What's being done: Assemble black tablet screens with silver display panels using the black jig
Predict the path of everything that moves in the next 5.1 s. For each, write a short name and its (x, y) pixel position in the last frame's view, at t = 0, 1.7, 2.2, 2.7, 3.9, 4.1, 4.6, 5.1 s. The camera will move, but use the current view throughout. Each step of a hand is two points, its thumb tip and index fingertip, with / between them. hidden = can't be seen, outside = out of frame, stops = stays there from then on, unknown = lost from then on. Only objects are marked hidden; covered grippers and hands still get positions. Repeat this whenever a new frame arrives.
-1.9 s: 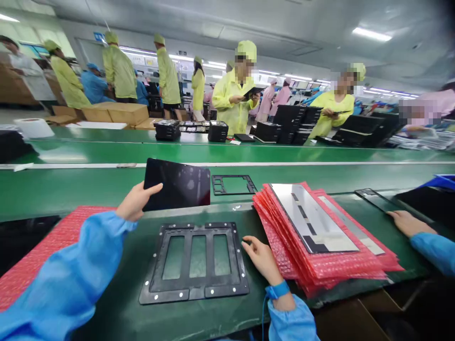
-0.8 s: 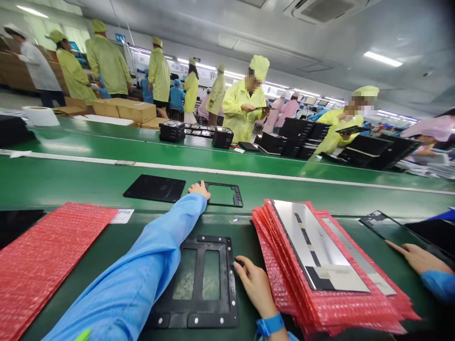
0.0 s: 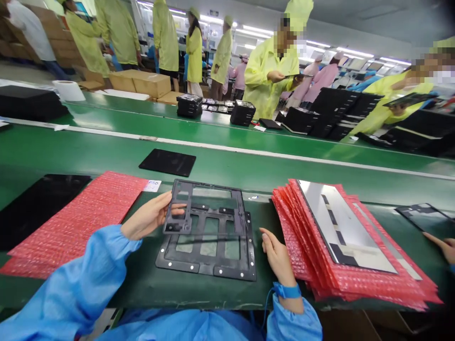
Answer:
thin black plastic tablet frame: (206, 209) (214, 235) (214, 235) (214, 235) hidden hidden hidden hidden
silver-backed black display panel: (341, 225) (335, 217) (351, 214) (210, 276) (213, 234) stops
right hand: (265, 235)/(260, 230) (365, 246)/(386, 257) (416, 247)/(410, 242) unknown

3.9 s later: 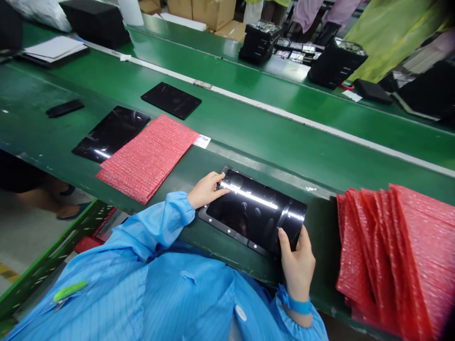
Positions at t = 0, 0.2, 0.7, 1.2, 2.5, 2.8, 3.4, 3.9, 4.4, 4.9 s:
silver-backed black display panel: (256, 210) (256, 210) (257, 210) (255, 210) (251, 210) (248, 213) (260, 204) (255, 197) (260, 205) (300, 193)
left hand: (229, 190)/(228, 179) (229, 191)/(227, 180) (228, 192)/(226, 178) (227, 192)/(226, 181) (231, 207)/(225, 181) (229, 196)/(223, 177) (217, 172)/(224, 162) (210, 173)/(214, 160) (227, 195)/(227, 183) (254, 190)/(266, 183)
right hand: (282, 230)/(296, 219) (282, 230)/(296, 220) (280, 231)/(297, 223) (279, 230)/(295, 222) (253, 208)/(259, 192) (256, 196)/(259, 188) (307, 233)/(313, 219) (295, 243)/(279, 242) (309, 243)/(290, 250) (314, 229)/(299, 221)

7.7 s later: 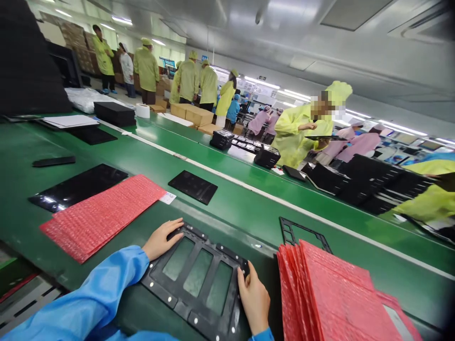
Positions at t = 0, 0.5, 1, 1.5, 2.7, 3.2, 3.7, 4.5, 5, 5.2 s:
red bubble wrap sleeve: (345, 296) (345, 296) (345, 296) (345, 296) (249, 274) (175, 229) (86, 181) (104, 207) stops
silver-backed black display panel: hidden hidden hidden hidden hidden (232, 239) (218, 245) (215, 244) (213, 244) (218, 241)
left hand: (182, 234)/(185, 224) (182, 236)/(186, 226) (183, 240)/(185, 224) (181, 240)/(185, 223) (245, 257)/(251, 254) (169, 219)/(177, 212) (105, 201)/(113, 183) (166, 232)/(182, 191) (199, 218)/(196, 227) (205, 218)/(203, 225)
right hand: (240, 268)/(247, 263) (243, 267)/(248, 264) (242, 263)/(246, 262) outside (289, 309)/(300, 284) (228, 269)/(229, 253) (227, 265)/(230, 253) unknown

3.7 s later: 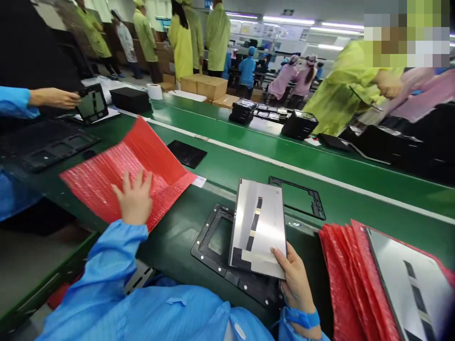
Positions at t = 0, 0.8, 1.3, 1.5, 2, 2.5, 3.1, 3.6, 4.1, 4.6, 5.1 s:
thin black plastic tablet frame: (297, 197) (297, 197) (297, 197) (297, 197) (269, 185) (253, 187) (243, 208) (237, 243) (240, 244) hidden hidden
red bubble wrap sleeve: (128, 175) (149, 196) stops
silver-backed black display panel: (259, 227) (257, 227) (256, 228) (261, 225) (270, 222) (279, 223) (297, 223) (311, 229) (281, 239) (250, 248) (244, 246)
left hand: (148, 192)/(150, 175) (213, 221)/(219, 178) (240, 204)/(236, 212) (245, 203)/(242, 209) (255, 178)/(249, 170) (250, 169)/(248, 171) (217, 196)/(221, 190) (212, 219)/(216, 210) (219, 219)/(220, 209) (228, 224)/(232, 210) (222, 227)/(220, 219)

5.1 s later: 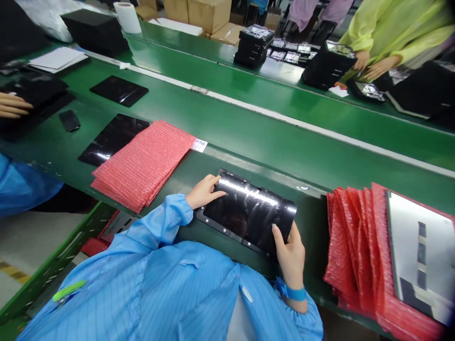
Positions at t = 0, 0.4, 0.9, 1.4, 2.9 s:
left hand: (226, 193)/(224, 184) (225, 193)/(223, 185) (226, 193)/(224, 182) (224, 196)/(222, 183) (227, 210)/(222, 183)
right hand: (275, 226)/(290, 214) (274, 226)/(290, 214) (274, 226)/(290, 214) (275, 225)/(286, 215) (246, 208)/(251, 193)

